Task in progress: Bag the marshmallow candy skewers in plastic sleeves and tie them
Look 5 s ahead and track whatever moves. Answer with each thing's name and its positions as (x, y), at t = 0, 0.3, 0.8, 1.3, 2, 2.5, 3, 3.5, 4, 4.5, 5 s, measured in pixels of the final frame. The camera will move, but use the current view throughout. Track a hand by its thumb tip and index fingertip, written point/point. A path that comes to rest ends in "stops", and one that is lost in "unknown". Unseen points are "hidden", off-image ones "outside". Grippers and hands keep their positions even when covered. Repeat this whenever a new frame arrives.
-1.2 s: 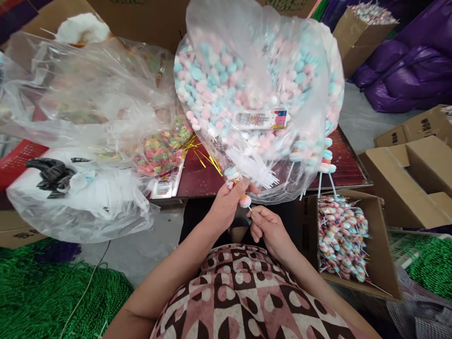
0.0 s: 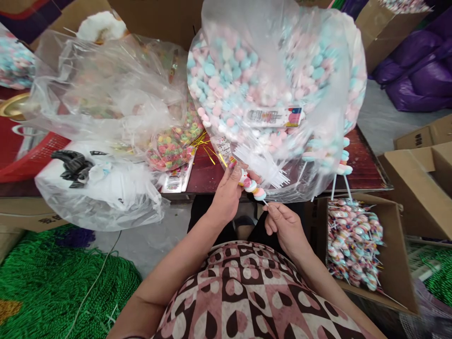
marshmallow candy skewer: (253, 188) (248, 191) (247, 190) (249, 190) (247, 193) (275, 176) (277, 175) (296, 173) (292, 173) (295, 168) (290, 188)
clear printed plastic sleeve: (233, 164) (218, 164) (221, 165) (229, 168) (227, 164) (228, 168) (248, 182) (242, 185) (248, 186) (240, 172) (235, 170)
left hand: (241, 163)/(246, 167) (219, 154)/(226, 156) (228, 160)/(232, 161) (235, 164)/(239, 158) (229, 159)/(238, 159) (235, 162)/(241, 165) (249, 174)/(254, 176) (244, 175)/(241, 179) (239, 173)/(241, 179) (217, 160)/(226, 171) (216, 155)/(223, 167)
right hand: (269, 205)/(263, 209) (269, 210)/(263, 213) (265, 209)/(263, 210) (267, 207)/(262, 212) (260, 212)/(256, 213) (262, 199)/(257, 197) (252, 193)/(257, 203) (270, 188)/(274, 201) (262, 193)/(268, 200) (279, 190)/(271, 186) (297, 216)/(285, 217)

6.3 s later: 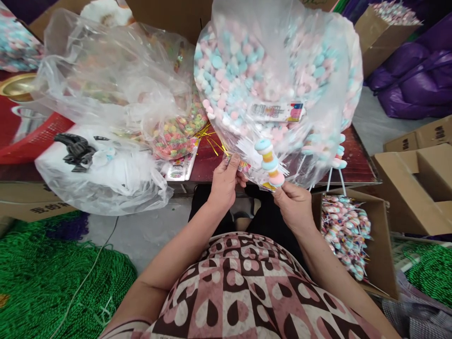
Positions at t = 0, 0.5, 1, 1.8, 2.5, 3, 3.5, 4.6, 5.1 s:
marshmallow candy skewer: (270, 165) (267, 166) (299, 182) (284, 195) (286, 193) (284, 191) (271, 197) (262, 181) (255, 177)
clear printed plastic sleeve: (249, 174) (248, 175) (242, 165) (243, 167) (239, 165) (243, 167) (243, 173) (241, 154) (237, 151)
left hand: (243, 152)/(242, 162) (239, 153)/(239, 164) (229, 145)/(230, 159) (234, 146)/(232, 159) (227, 145)/(227, 160) (231, 146)/(230, 161) (234, 151)/(233, 162) (253, 152)/(258, 157) (257, 155)/(254, 160)
right hand: (271, 186)/(267, 194) (265, 187)/(264, 192) (308, 204)/(293, 204) (302, 213)/(289, 214) (298, 214)/(286, 212) (297, 215)/(285, 213) (288, 217)/(276, 216) (273, 194)/(263, 199) (270, 193)/(259, 192)

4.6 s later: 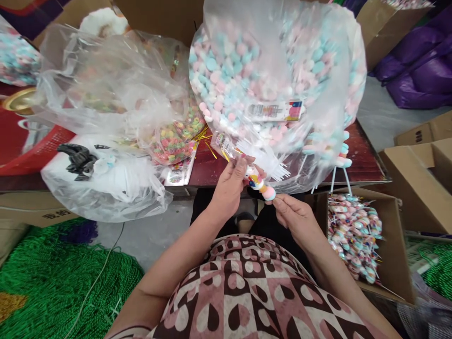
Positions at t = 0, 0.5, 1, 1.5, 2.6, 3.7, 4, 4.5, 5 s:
marshmallow candy skewer: (260, 185) (253, 180) (247, 174) (243, 173) (245, 176) stops
clear printed plastic sleeve: (237, 158) (232, 155) (228, 148) (224, 144) (222, 152) (225, 153) (227, 155) (229, 159) (233, 163)
left hand: (248, 157)/(254, 160) (253, 159)/(251, 163) (252, 162)/(256, 165) (239, 151)/(247, 156) (249, 159)/(254, 173) (246, 162)/(249, 164) (244, 160)/(251, 164) (255, 170)/(258, 173) (252, 166)/(258, 173)
right hand: (272, 198)/(263, 202) (269, 196)/(258, 195) (262, 197)/(255, 200) (261, 200)/(255, 196) (264, 193)/(259, 198) (264, 194)/(255, 196) (262, 194)/(254, 200) (266, 192)/(258, 195) (263, 192)/(254, 198)

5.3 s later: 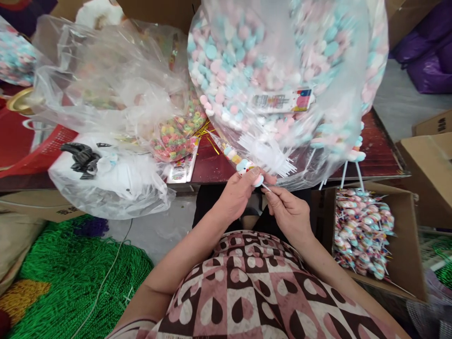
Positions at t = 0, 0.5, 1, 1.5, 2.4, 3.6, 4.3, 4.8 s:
marshmallow candy skewer: (251, 173) (248, 173) (242, 169) (242, 166) (247, 173) (256, 174) (257, 169) (258, 170)
clear printed plastic sleeve: (237, 160) (229, 153) (233, 158) (234, 158) (236, 159) (252, 162) (267, 157) (259, 159)
left hand: (261, 166)/(264, 175) (256, 167)/(264, 170) (263, 174)/(271, 177) (270, 181)/(272, 181) (258, 165)/(262, 167) (265, 175)/(269, 169) (252, 176)/(255, 172) (253, 180)/(255, 196)
right hand: (267, 194)/(261, 191) (262, 195)/(255, 199) (265, 191)/(259, 188) (265, 190)/(256, 193) (268, 195)/(259, 196) (269, 182)/(263, 180) (256, 186)/(251, 190) (260, 182)/(257, 174)

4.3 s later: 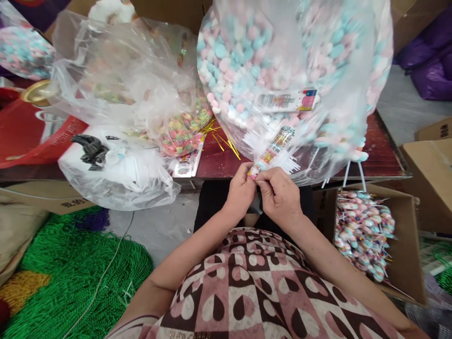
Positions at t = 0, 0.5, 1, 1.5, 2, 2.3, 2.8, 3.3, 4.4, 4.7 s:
marshmallow candy skewer: (262, 164) (262, 166) (264, 168) (269, 165) (249, 168) (254, 172) (256, 171) (252, 173) (248, 192) (248, 191)
clear printed plastic sleeve: (272, 153) (264, 155) (263, 159) (264, 158) (240, 160) (246, 165) (246, 163) (243, 164) (242, 185) (243, 184)
left hand: (257, 172)/(260, 168) (257, 176)/(258, 191) (263, 183)/(262, 189) (253, 158)/(257, 163) (249, 152)/(248, 151) (256, 157)/(254, 156) (255, 155)/(253, 154) (253, 153)/(252, 157) (229, 148)/(232, 146) (229, 147)/(232, 146)
right hand: (261, 180)/(256, 184) (264, 177)/(261, 169) (267, 176)/(267, 169) (276, 169)/(273, 166) (268, 181)/(265, 168) (271, 175)/(265, 173) (266, 176)/(264, 170) (268, 181)/(260, 172) (252, 199)/(248, 189) (258, 197)/(250, 191)

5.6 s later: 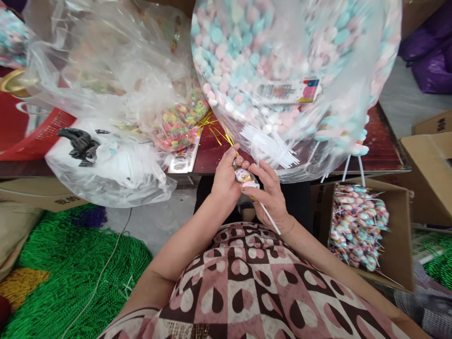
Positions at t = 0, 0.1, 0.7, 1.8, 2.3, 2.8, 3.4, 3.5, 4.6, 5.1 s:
marshmallow candy skewer: (251, 187) (252, 187) (248, 187) (247, 181) (246, 182) (246, 182) (243, 176) (247, 171) (260, 152) (257, 146)
clear printed plastic sleeve: (246, 179) (246, 179) (244, 179) (241, 176) (239, 177) (239, 176) (236, 169) (241, 164) (256, 141) (259, 135)
left hand: (238, 146)/(238, 145) (239, 146)/(240, 145) (239, 152)/(240, 148) (221, 143)/(223, 140) (220, 141)/(222, 140) (216, 134)/(219, 135) (212, 128)/(215, 122) (221, 130)/(221, 122) (265, 157)/(284, 161) (266, 160)/(265, 176)
right hand: (248, 193)/(238, 190) (247, 192)/(237, 188) (242, 189)/(230, 185) (263, 183)/(257, 178) (276, 178)/(267, 175) (260, 185)/(251, 178) (261, 193)/(252, 190) (265, 189)/(256, 186) (269, 179)/(262, 184) (266, 187)/(263, 191)

